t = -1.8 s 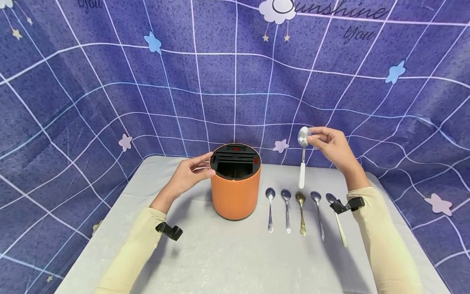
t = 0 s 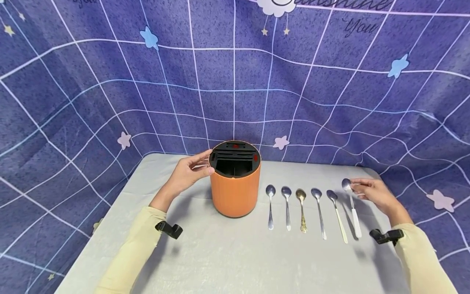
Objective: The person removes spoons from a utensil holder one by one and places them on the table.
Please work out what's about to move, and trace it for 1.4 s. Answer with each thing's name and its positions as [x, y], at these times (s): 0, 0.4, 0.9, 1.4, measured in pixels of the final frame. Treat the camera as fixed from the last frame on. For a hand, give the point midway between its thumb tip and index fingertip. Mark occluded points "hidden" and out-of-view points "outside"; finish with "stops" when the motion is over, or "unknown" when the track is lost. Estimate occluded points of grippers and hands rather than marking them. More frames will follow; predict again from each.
white-handled spoon: [352, 207] [355, 214] [355, 217] [356, 218]
right hand: [344, 184] [346, 192] [346, 196] [353, 197]

